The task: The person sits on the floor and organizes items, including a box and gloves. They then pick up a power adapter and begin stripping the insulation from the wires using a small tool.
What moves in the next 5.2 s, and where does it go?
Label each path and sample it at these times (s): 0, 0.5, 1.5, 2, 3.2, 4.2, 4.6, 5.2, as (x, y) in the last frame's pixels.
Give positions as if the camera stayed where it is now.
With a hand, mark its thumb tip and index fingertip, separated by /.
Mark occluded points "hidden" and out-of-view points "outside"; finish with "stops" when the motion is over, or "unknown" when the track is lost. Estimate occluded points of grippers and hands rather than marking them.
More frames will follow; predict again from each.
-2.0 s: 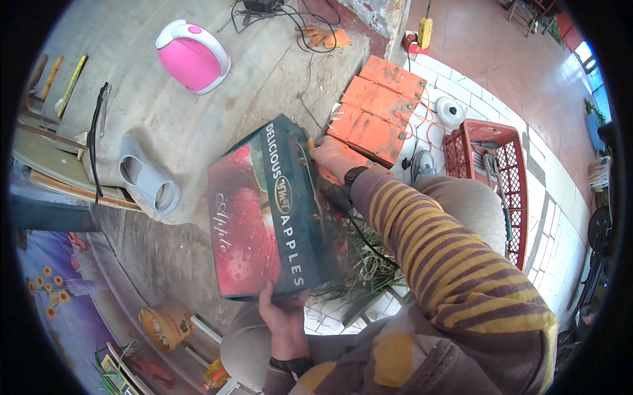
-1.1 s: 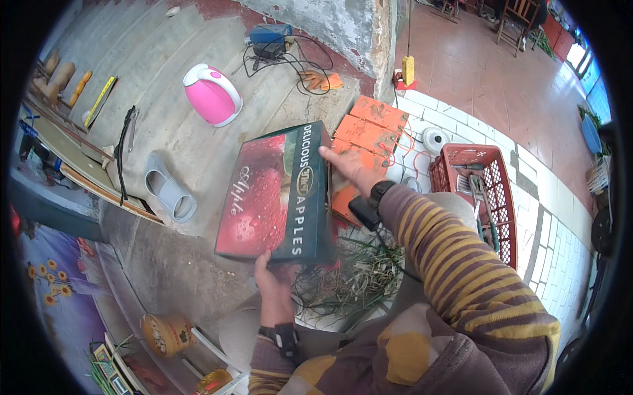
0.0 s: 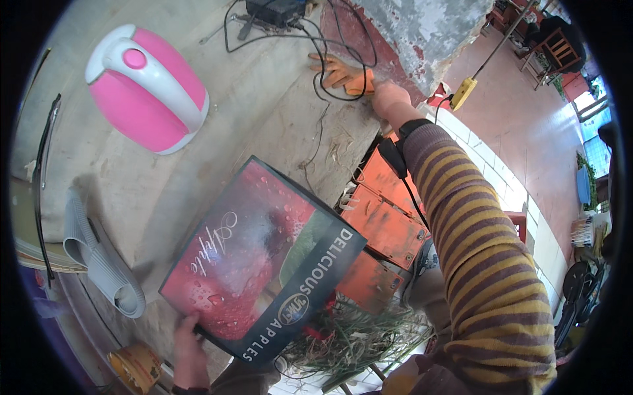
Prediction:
apple-print cardboard box: (262, 259) (249, 265) stops
pair of orange rubber gloves: (346, 76) (350, 77) (396, 218) outside (223, 342) (205, 346) (218, 302) (214, 307)
left hand: (193, 316)/(191, 311) (201, 345)/(193, 322) outside/(261, 378) (345, 385)/(301, 374) (226, 360)/(212, 350) (206, 369)/(194, 360) (254, 338)/(234, 318) (266, 339)/(248, 319)
right hand: (379, 93)/(378, 90) (362, 93)/(364, 90) (420, 195)/(416, 186) outside (270, 294)/(275, 307) (312, 177)/(317, 170) (312, 187)/(305, 175) (326, 126)/(318, 118)

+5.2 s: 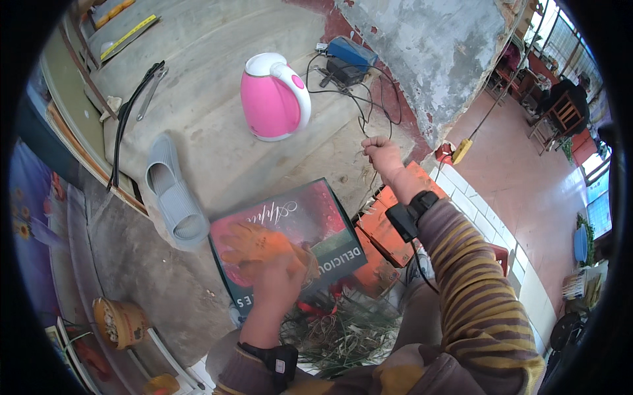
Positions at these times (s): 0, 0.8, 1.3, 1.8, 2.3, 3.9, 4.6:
blue battery charger: (351, 52) (351, 52) (351, 52) (351, 52) (351, 52) (364, 137) (391, 114)
black power adapter with cord: (344, 70) (343, 71) (342, 74) (345, 81) (381, 114) (360, 192) (360, 192)
left hand: (304, 271)/(293, 258) (313, 280)/(299, 266) (326, 302)/(319, 291) (327, 299)/(317, 287) (328, 298)/(317, 285) (328, 338)/(327, 331) (329, 327)/(331, 321)
right hand: (366, 152)/(362, 147) (441, 68)/(439, 64) outside unknown

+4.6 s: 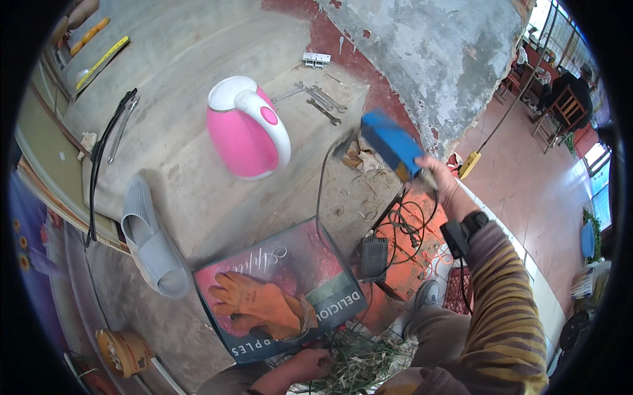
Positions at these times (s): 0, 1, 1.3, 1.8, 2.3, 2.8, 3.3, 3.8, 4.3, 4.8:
blue battery charger: (393, 144) (329, 75) (344, 94) stops
black power adapter with cord: (373, 258) (373, 258) (373, 258) (373, 258) (373, 258) (373, 228) stops
left hand: (329, 369)/(331, 362) (325, 379)/(329, 372) (325, 378)/(329, 370) (332, 379)/(334, 370) (327, 380)/(331, 375) (328, 374)/(332, 368) (329, 377)/(334, 371) (328, 377)/(333, 369) (328, 381)/(332, 373) (323, 378)/(324, 374)
right hand: (417, 157)/(408, 160) (342, 92)/(362, 67) (366, 96)/(373, 91) (365, 197)/(366, 191) (408, 83)/(415, 80) (397, 56)/(405, 52) (397, 187)/(409, 190) (413, 169)/(417, 169) (390, 169)/(387, 160) (372, 155)/(375, 148)

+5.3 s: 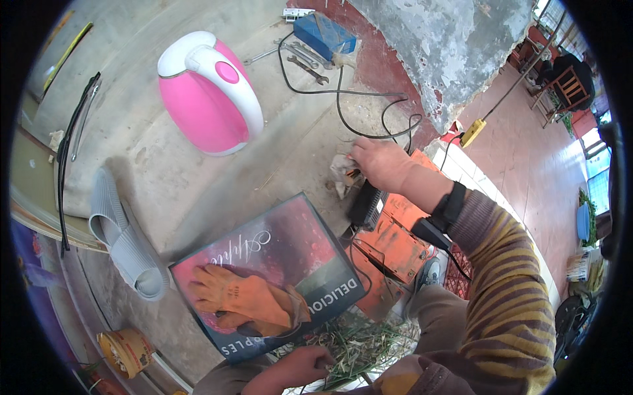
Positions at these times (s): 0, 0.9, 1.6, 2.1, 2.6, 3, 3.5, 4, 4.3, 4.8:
blue battery charger: (324, 36) (324, 36) (324, 36) (350, 44) (322, 32) (323, 31) (323, 31) (323, 31) (323, 31) hidden
black power adapter with cord: (368, 205) (368, 205) (368, 205) (368, 205) (368, 205) (368, 205) (368, 205) (368, 205) (396, 229) (419, 305)
pair of dirty white and yellow work gloves: (345, 173) (360, 132) (354, 377) (333, 346) (317, 331) (324, 346) (384, 391) (389, 394) (358, 385) (299, 355)
left hand: (327, 372)/(331, 362) (341, 374)/(341, 364) (328, 346)/(356, 337) (312, 346)/(320, 335) (310, 351)/(313, 331) (312, 349)/(319, 333) (354, 374)/(360, 365) (357, 380)/(367, 376) (320, 378)/(330, 379) (259, 353)/(275, 337)
right hand: (361, 163)/(359, 155) (371, 134)/(372, 127) (368, 359)/(360, 344) (375, 70)/(387, 70) (337, 46)/(345, 35) (342, 204)/(346, 198) (375, 294)/(364, 310) (363, 333)/(355, 331) (421, 311)/(408, 315) (391, 345)/(388, 348)

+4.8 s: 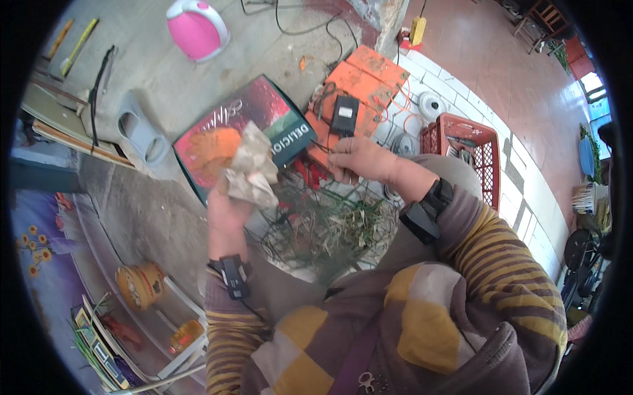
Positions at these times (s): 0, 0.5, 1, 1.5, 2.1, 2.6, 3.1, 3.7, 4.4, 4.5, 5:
pair of dirty white and yellow work gloves: (251, 166) (224, 158) (257, 166) (283, 182) (286, 164) (282, 162) (295, 152) (297, 167) (295, 172) (303, 157) (291, 162)
left hand: (222, 169)/(236, 156) (197, 170)/(208, 157) (224, 171)/(233, 162) (258, 161)/(267, 154) (255, 156)/(279, 143) (270, 162)/(271, 146) (268, 163)/(273, 149) (298, 175)/(293, 159) (282, 182)/(283, 159) (272, 178)/(276, 157) (274, 168)/(284, 156)
right hand: (330, 158)/(332, 167) (333, 195)/(327, 195) (320, 165)/(319, 136) (322, 133)/(321, 121) (292, 173)/(292, 157) (294, 168)/(291, 144) (318, 119)/(300, 125) (311, 131)/(297, 142) (315, 131)/(305, 125) (324, 119)/(320, 110) (300, 164)/(300, 148)

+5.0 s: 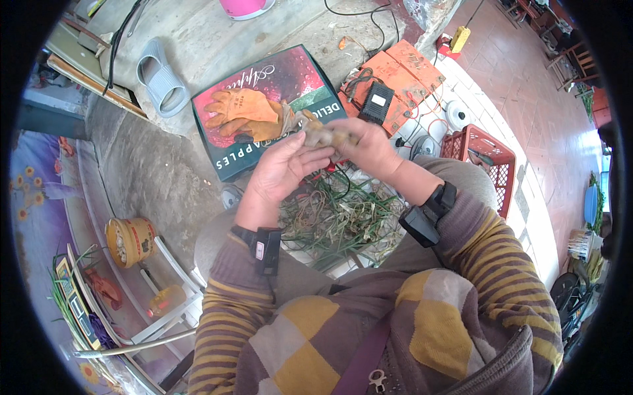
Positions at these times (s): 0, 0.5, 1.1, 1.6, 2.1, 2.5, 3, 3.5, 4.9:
pair of dirty white and yellow work gloves: (321, 136) (330, 157) (290, 138) (304, 129) (224, 134) (213, 133) (288, 153) (504, 117) hidden
left hand: (303, 137)/(314, 128) (305, 132)/(308, 120) (250, 124)/(267, 120) (319, 140)/(319, 127) (213, 139)/(216, 130) (203, 145)/(203, 131) (279, 161)/(282, 150) (289, 173)/(289, 174) (304, 166)/(305, 164)
right hand: (330, 140)/(332, 124) (337, 123)/(324, 141) (358, 115)/(364, 116) (324, 144)/(319, 124) (330, 162)/(330, 156) (328, 164)/(331, 158) (296, 159)/(296, 140) (505, 130)/(504, 132) (391, 111)/(406, 104)

